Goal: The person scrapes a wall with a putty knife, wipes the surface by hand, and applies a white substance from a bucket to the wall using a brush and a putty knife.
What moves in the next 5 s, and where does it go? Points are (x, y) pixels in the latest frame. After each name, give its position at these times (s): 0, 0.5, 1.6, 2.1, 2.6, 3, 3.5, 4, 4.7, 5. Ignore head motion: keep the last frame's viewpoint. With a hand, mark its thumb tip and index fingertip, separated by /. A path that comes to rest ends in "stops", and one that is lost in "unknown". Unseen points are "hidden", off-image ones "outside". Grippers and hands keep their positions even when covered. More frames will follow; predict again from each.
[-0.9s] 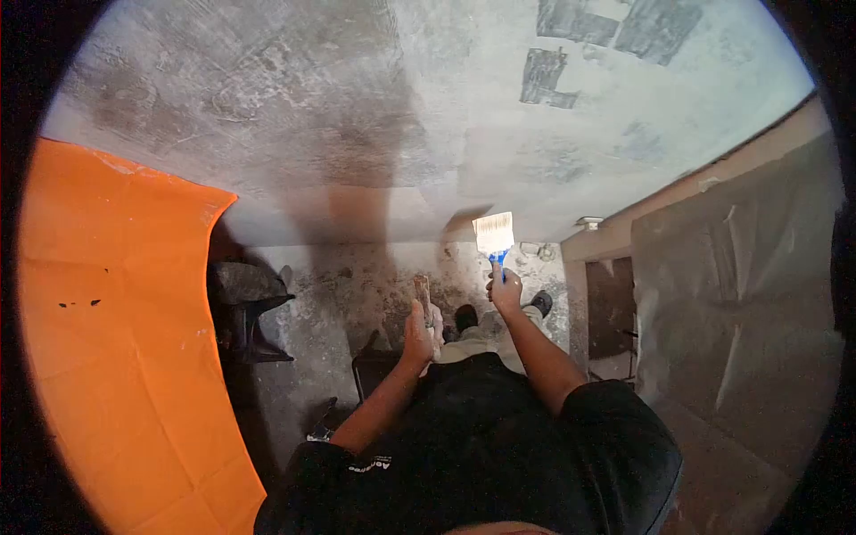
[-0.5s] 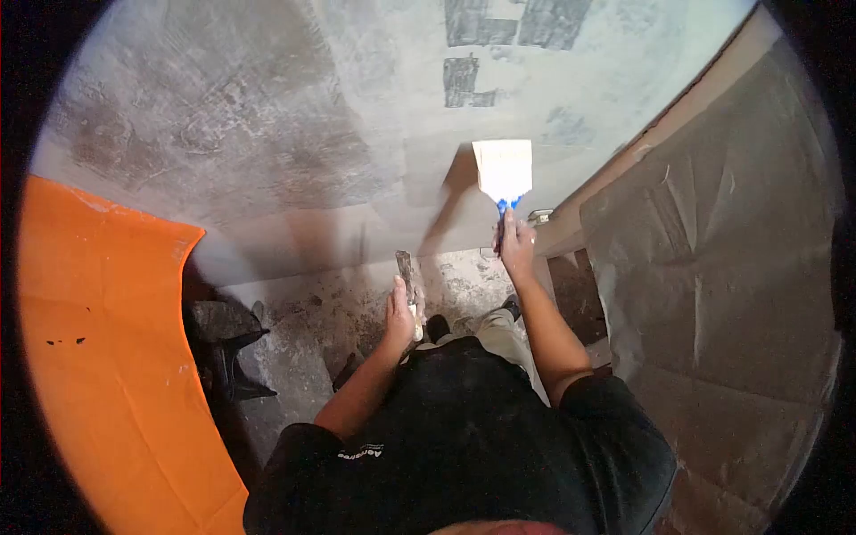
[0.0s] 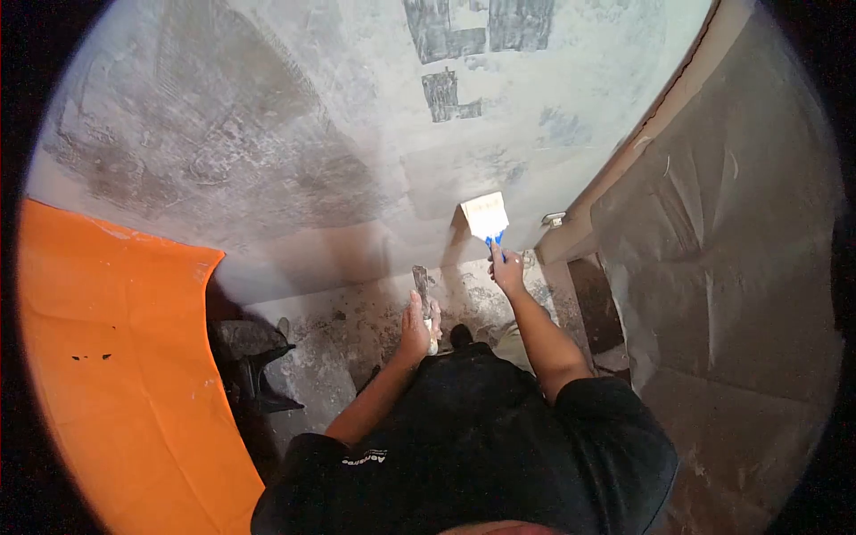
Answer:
wide putty knife with blue handle: (491, 231) (496, 205) (504, 241) (529, 184) (499, 209) (500, 204) (500, 213) (501, 194) (501, 202) (500, 202)
narrow putty knife with white handle: (425, 305) (425, 298) (455, 295) (466, 291) (454, 292) (455, 292) (460, 294) (451, 289) stops
left hand: (412, 293)/(437, 311) (406, 284)/(435, 300) (442, 279)/(464, 300) (473, 277)/(475, 297) (457, 278)/(463, 299) (458, 277)/(463, 299) (464, 280)/(469, 302) (455, 273)/(460, 296) (453, 275)/(462, 299) (446, 276)/(461, 302)
right hand: (493, 244)/(491, 262) (498, 215)/(508, 204) (506, 257)/(506, 245) (528, 222)/(532, 201) (506, 236)/(505, 220) (507, 238)/(507, 218) (511, 235)/(515, 217) (510, 225)/(512, 207) (506, 231)/(506, 213) (507, 235)/(507, 218)

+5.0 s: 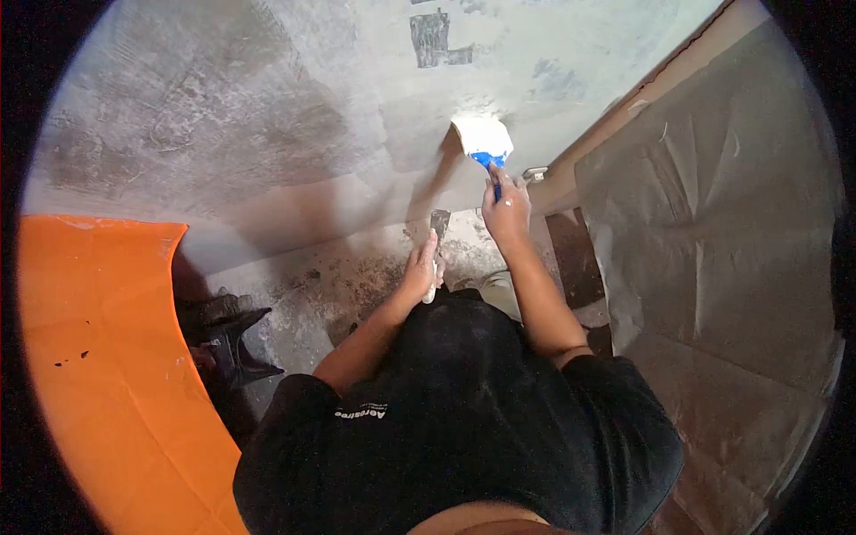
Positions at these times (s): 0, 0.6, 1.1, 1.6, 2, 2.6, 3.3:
wide putty knife with blue handle: (488, 154) (482, 170) (477, 172) (486, 149) (489, 156) (480, 188) (512, 184)
right hand: (494, 189)/(495, 171) (489, 192)/(489, 177) (484, 196)/(486, 183) (491, 190)/(491, 160) (494, 186)/(492, 169) (480, 208)/(479, 194) (517, 199)/(527, 188)

